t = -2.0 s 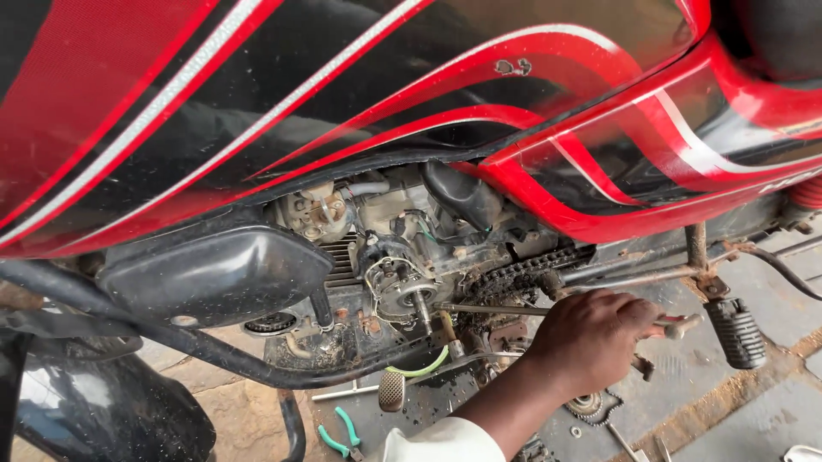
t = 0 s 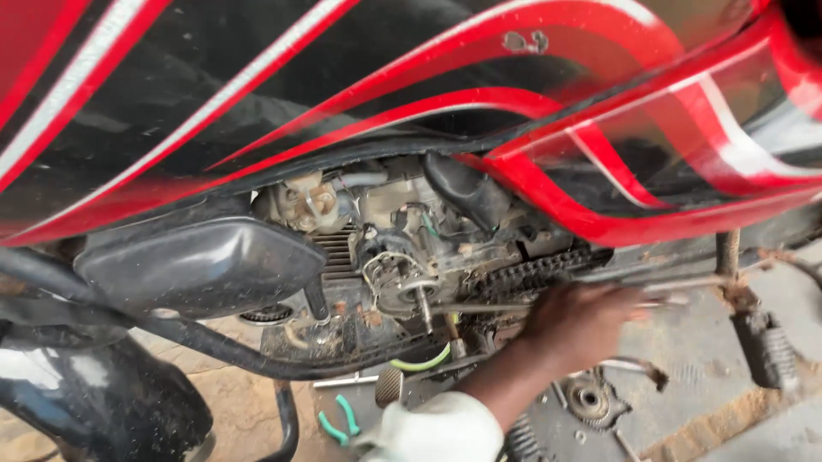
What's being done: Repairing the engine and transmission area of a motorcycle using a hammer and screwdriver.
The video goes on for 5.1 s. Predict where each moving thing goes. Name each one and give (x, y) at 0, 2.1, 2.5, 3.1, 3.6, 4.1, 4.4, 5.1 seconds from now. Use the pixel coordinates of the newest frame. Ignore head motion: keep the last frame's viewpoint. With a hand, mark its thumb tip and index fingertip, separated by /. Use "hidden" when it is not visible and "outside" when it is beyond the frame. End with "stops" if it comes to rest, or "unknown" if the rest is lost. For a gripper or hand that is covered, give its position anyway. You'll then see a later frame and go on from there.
steel T-handle socket wrench: (524, 308) (513, 381) (512, 378) (512, 376) (515, 379) (513, 382) stops
small sledgehammer with dark handle: hidden hidden hidden hidden (706, 318) (658, 321) (694, 331) (709, 334)
left hand: (627, 318)/(650, 298) (504, 303)/(526, 307) (502, 297)/(525, 305) (509, 300)/(531, 309) stops

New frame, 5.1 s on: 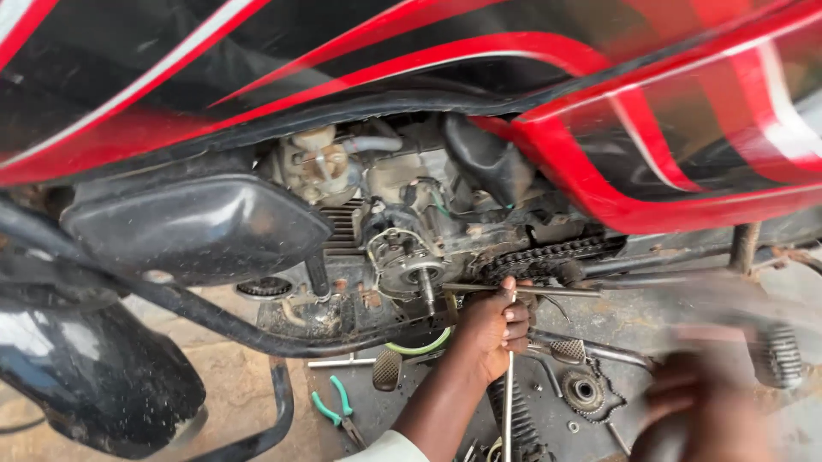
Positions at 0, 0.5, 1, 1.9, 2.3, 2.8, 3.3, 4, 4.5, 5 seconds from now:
steel T-handle socket wrench: (510, 362) (513, 362) (511, 365) (522, 363) (516, 356) (516, 357) (519, 342) (521, 358) (520, 357) (517, 367)
small sledgehammer with dark handle: (713, 318) (645, 316) (689, 304) (707, 312) (687, 312) (665, 306) (632, 302) (689, 302) (615, 317) (665, 311)
right hand: (720, 345)/(711, 362) (648, 331)/(627, 352) (698, 326)/(663, 338) (714, 341)/(697, 340) (697, 333)/(667, 350) (682, 326)/(650, 341) (667, 335)/(643, 355) (697, 327)/(667, 341) (640, 341)/(629, 367) (671, 334)/(647, 353)

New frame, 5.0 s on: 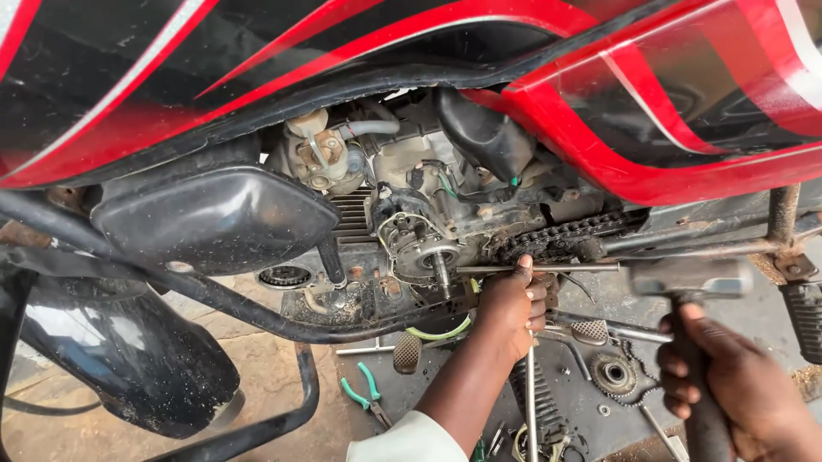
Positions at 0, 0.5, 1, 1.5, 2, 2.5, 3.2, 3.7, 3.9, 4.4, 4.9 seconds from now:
steel T-handle socket wrench: (530, 349) (538, 349) (529, 348) (531, 344) (526, 342) (528, 349) (527, 349) (527, 343) (526, 343) (518, 344) (521, 434)
small sledgehammer with dark handle: (686, 293) (680, 289) (674, 286) (708, 279) (655, 295) (711, 282) (672, 290) (700, 277) (752, 265) (653, 294) (659, 429)
left hand: (526, 256)/(539, 276) (530, 256)/(543, 277) (528, 256)/(537, 277) (527, 255)/(541, 274) (524, 256)/(539, 276) (527, 256)/(538, 276) (521, 255)/(537, 274) (525, 256)/(539, 275) (523, 255)/(537, 275) (519, 255)/(534, 277) outside
right hand: (692, 316)/(666, 336) (684, 296)/(656, 317) (689, 302)/(661, 323) (727, 304)/(698, 322) (660, 319)/(640, 341) (708, 301)/(676, 316) (673, 310)/(647, 331) (709, 297)/(679, 315) (745, 296)/(717, 311) (658, 316)/(634, 337) (685, 452)/(694, 438)

